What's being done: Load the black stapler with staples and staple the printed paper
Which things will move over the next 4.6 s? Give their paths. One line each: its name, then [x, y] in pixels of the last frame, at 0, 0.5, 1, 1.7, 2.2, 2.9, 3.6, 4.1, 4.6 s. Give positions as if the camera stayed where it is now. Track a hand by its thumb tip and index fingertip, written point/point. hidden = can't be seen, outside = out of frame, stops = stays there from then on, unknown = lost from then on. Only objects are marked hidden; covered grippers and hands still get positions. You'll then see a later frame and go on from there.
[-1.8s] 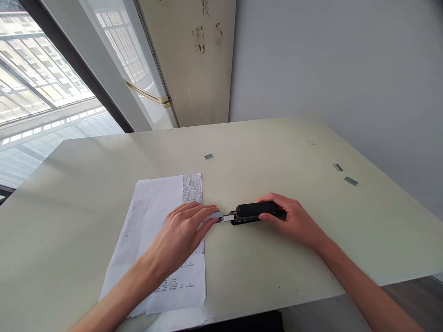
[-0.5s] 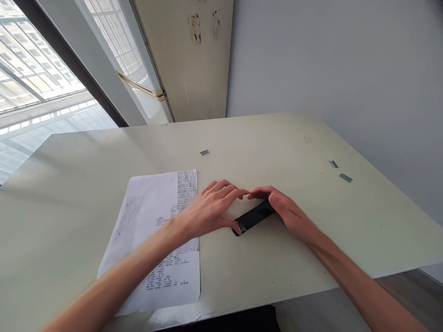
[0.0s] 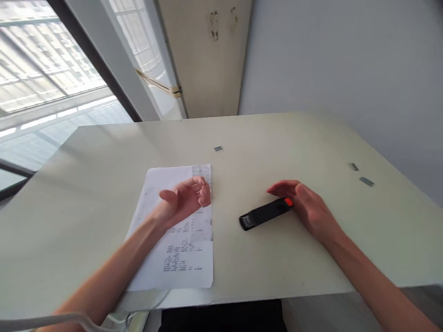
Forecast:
black stapler: [267, 213] [267, 213] [262, 219] [261, 212] [257, 212] [256, 213] stops
printed paper: [175, 223] [166, 233] [182, 238] [211, 253] [218, 243] [219, 241] [221, 242] [220, 241] [216, 244]
left hand: [167, 194]/[207, 192] [172, 170]/[172, 181] [192, 170]/[185, 178] [215, 195]/[214, 195] [227, 258]/[241, 230] [231, 261]/[244, 233] [233, 261]/[245, 233] [233, 261]/[246, 233] [228, 258]/[240, 231]
right hand: [297, 186]/[275, 188] [274, 218]/[269, 200] [245, 223]/[239, 203] [249, 186]/[244, 175] [228, 190]/[232, 175] [228, 190]/[234, 177] [228, 190]/[234, 178] [226, 195]/[228, 180] [239, 188]/[236, 173]

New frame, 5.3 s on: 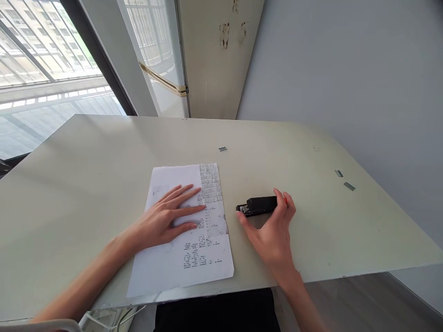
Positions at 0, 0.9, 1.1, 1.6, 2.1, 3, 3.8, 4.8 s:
black stapler: [259, 206] [257, 206] [257, 207] [287, 199] [308, 173] [230, 183] [228, 184] [219, 198]
printed paper: [184, 226] [168, 219] [168, 221] [243, 215] [300, 194] stops
left hand: [195, 227]/[207, 208] [184, 214]/[194, 204] [177, 219]/[184, 195] [245, 228]/[248, 196] [290, 192]/[295, 183] [186, 161]/[183, 171] [188, 163]/[188, 171] [181, 168]/[189, 163]
right hand: [240, 214]/[273, 190] [275, 171]/[262, 180] [252, 205]/[248, 198] [284, 203]/[285, 196] [305, 176]/[308, 168] [244, 162]/[235, 166] [228, 179]/[229, 175] [220, 181]/[211, 196]

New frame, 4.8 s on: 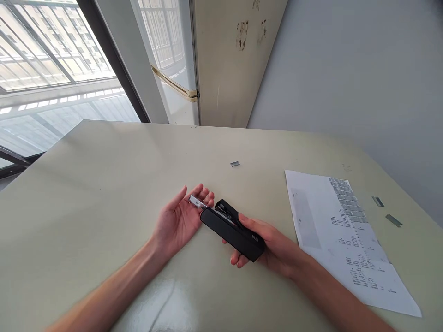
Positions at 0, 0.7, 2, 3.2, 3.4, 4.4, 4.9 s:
black stapler: [233, 231] [242, 209] [243, 206] [250, 228] [250, 226] [251, 224] [258, 243]
silver staple strip: hidden [201, 221] [394, 219] [387, 225] stops
left hand: [189, 189]/[199, 185] [201, 200]/[207, 210] [198, 199]/[195, 186] [206, 218]/[216, 214] [207, 218]/[216, 215] [207, 218]/[216, 220] [207, 218]/[216, 221]
right hand: [236, 213]/[223, 230] [244, 217]/[243, 201] [383, 221]/[389, 216] [223, 275]/[259, 201] [229, 264]/[253, 202] [239, 251]/[251, 202] [263, 252]/[261, 231]

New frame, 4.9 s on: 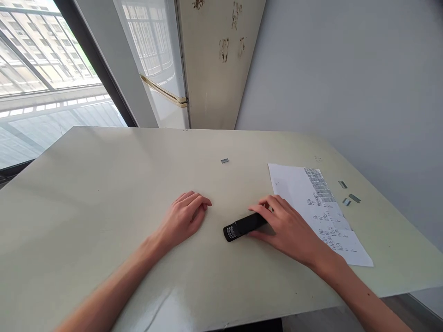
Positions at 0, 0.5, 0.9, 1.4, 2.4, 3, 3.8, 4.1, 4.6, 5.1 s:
black stapler: [247, 224] [248, 218] [248, 213] [248, 213] [248, 213] [217, 187] [217, 192] [252, 208] [269, 203] [264, 198]
printed paper: [314, 211] [314, 211] [314, 211] [314, 211] [308, 209] [281, 218] [183, 223] stops
left hand: [202, 206]/[211, 209] [205, 204]/[211, 203] [211, 207]/[205, 212] [208, 204]/[206, 209] [233, 223]/[231, 199] [212, 182]/[212, 182] [211, 188]/[209, 185] [251, 209]/[242, 209] [233, 219]/[230, 193] [220, 214]/[218, 191]
right hand: [252, 231]/[250, 214] [249, 227]/[250, 216] [250, 189]/[243, 190] [243, 183]/[236, 197] [308, 217]/[302, 204] [280, 258]/[276, 229] [243, 233]/[238, 201] [267, 203]/[252, 197] [270, 210]/[266, 200] [278, 184]/[268, 189]

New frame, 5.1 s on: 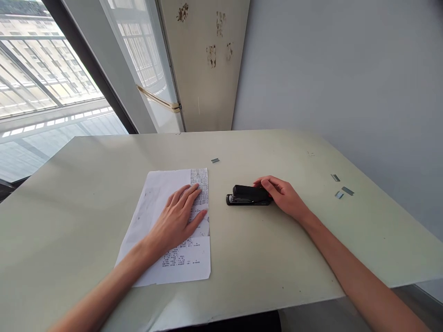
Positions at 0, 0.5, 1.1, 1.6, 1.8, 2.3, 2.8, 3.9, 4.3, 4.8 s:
left hand: [206, 213]/[204, 190] [205, 207]/[206, 191] [205, 208]/[207, 191] [228, 200]/[228, 193] [232, 200]/[231, 197] [222, 200]/[221, 196] [217, 201]/[216, 197] stops
right hand: [261, 181]/[254, 187] [263, 180]/[257, 183] [265, 180]/[257, 184] [254, 194]/[253, 190] [252, 196]/[252, 192] [252, 196]/[253, 193] [252, 196]/[253, 195] [245, 199]/[247, 193] [244, 196]/[246, 192] [245, 195]/[247, 192]

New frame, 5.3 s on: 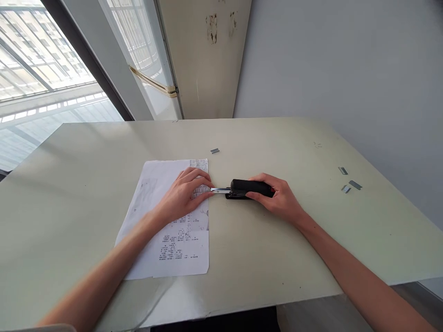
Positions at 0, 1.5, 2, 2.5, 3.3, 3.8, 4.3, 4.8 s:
black stapler: [251, 189] [253, 191] [253, 192] [253, 191] [252, 201] stops
printed paper: [167, 216] [167, 216] [167, 216] [167, 216] [167, 216] [167, 216] [165, 216] [175, 232]
short silver staple strip: hidden [209, 183] [216, 193] [218, 194] hidden hidden hidden hidden
left hand: [214, 193]/[215, 191] [211, 185]/[213, 182] [219, 194]/[220, 192] [221, 196]/[220, 192] [239, 210]/[230, 205] [239, 207]/[229, 202] [163, 181]/[161, 167] [163, 178]/[160, 168]
right hand: [246, 192]/[247, 187] [250, 195]/[248, 188] [249, 196]/[248, 189] [249, 196]/[248, 188] [257, 183]/[247, 188] [258, 186]/[248, 189] [256, 192]/[251, 190] [246, 208]/[249, 198]

